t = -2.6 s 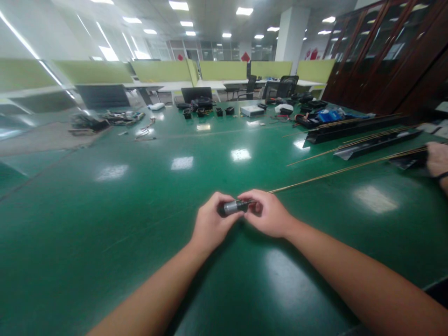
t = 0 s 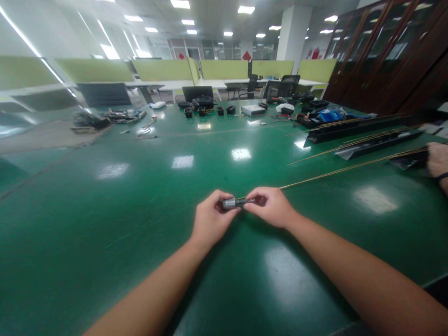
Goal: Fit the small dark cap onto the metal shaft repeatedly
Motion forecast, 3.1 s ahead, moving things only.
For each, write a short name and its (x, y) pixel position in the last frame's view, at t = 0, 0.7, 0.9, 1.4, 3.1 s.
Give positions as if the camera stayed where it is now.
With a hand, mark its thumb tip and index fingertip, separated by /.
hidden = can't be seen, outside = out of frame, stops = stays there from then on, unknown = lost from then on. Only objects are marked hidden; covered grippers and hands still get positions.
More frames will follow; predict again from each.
metal cylinder with dark shaft: (232, 203) (229, 202) (229, 201) (222, 198) hidden
left hand: (238, 208)/(233, 202) (237, 207)/(231, 200) (237, 207)/(231, 200) (234, 202)/(223, 194) (185, 248)/(182, 226)
right hand: (246, 206)/(246, 203) (249, 203)/(248, 202) (249, 202)/(249, 201) (253, 193)/(254, 195) (241, 212)/(245, 215)

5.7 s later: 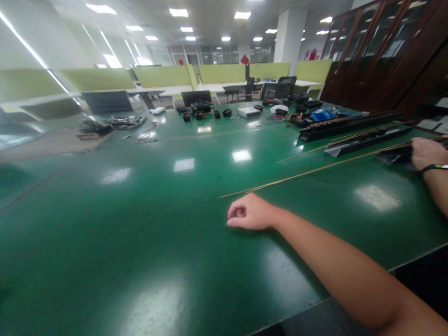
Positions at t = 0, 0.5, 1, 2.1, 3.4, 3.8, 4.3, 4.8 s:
metal cylinder with dark shaft: hidden hidden (155, 223) (225, 215) (229, 209) (228, 208) stops
right hand: (229, 225)/(230, 221) (230, 226)/(229, 222) (229, 226)/(229, 221) (239, 222)/(239, 223) (231, 224)/(239, 220) (229, 225)/(234, 219) (236, 213)/(231, 201) (236, 211)/(234, 205)

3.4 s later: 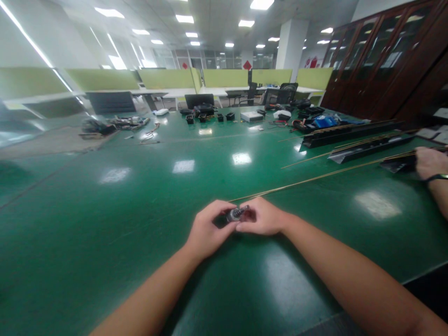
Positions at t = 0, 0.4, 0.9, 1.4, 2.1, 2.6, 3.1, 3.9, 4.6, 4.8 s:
metal cylinder with dark shaft: (235, 215) (234, 213) (234, 214) (232, 211) (233, 208) (233, 209) (232, 206) (230, 205) stops
left hand: (238, 222)/(237, 211) (237, 221)/(239, 207) (237, 219)/(236, 209) (236, 217)/(234, 207) (235, 213)/(235, 205) (236, 213)/(235, 207) (234, 212)/(233, 206) (232, 210)/(231, 203) stops
right hand: (237, 230)/(245, 226) (236, 231)/(239, 225) (242, 218)/(237, 207) (243, 216)/(240, 210) (241, 214)/(241, 212) (241, 213)/(242, 212) (241, 212)/(242, 211) stops

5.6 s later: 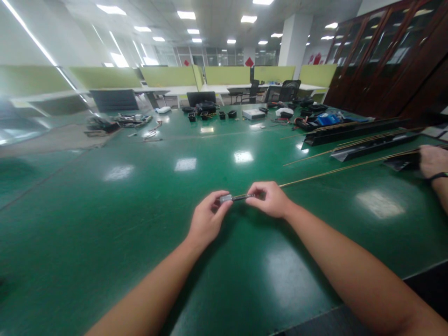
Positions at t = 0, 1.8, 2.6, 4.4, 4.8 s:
metal cylinder with dark shaft: hidden hidden hidden (131, 227) (221, 205)
left hand: (230, 202)/(229, 195) (172, 242)/(169, 223) unknown
right hand: (247, 201)/(249, 200) (246, 213)/(253, 214) (237, 221)/(245, 219) (239, 218)/(243, 217) (242, 214)/(242, 209)

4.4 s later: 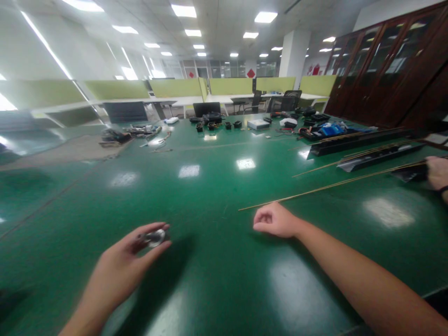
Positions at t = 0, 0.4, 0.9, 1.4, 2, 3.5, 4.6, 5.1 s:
metal cylinder with dark shaft: (155, 238) (235, 216) (242, 221) (241, 220) (239, 217) (239, 213) (242, 213) (245, 217)
left hand: (171, 240)/(165, 227) (240, 220)/(241, 212) (244, 227)/(249, 217) (246, 227)/(245, 211) (244, 222)/(244, 211) (243, 218)/(241, 209) (245, 219)/(246, 208) (246, 223)/(245, 213)
right hand: (253, 229)/(256, 228) (256, 225)/(255, 219) (253, 231)/(249, 224) (253, 228)/(247, 219) (253, 228)/(246, 217) (253, 230)/(246, 220) (257, 222)/(250, 208) (255, 224)/(249, 212)

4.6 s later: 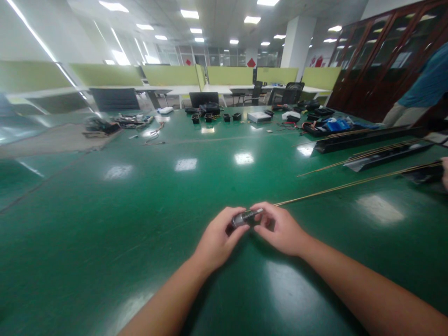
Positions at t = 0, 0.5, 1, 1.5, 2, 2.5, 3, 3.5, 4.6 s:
right hand: (258, 229)/(251, 213) (256, 232)/(249, 217) (256, 231)/(250, 222) (256, 230)/(250, 223) (255, 229)/(251, 224) (256, 229)/(252, 225) (256, 227)/(252, 223) (256, 227)/(253, 223) (259, 220)/(258, 217)

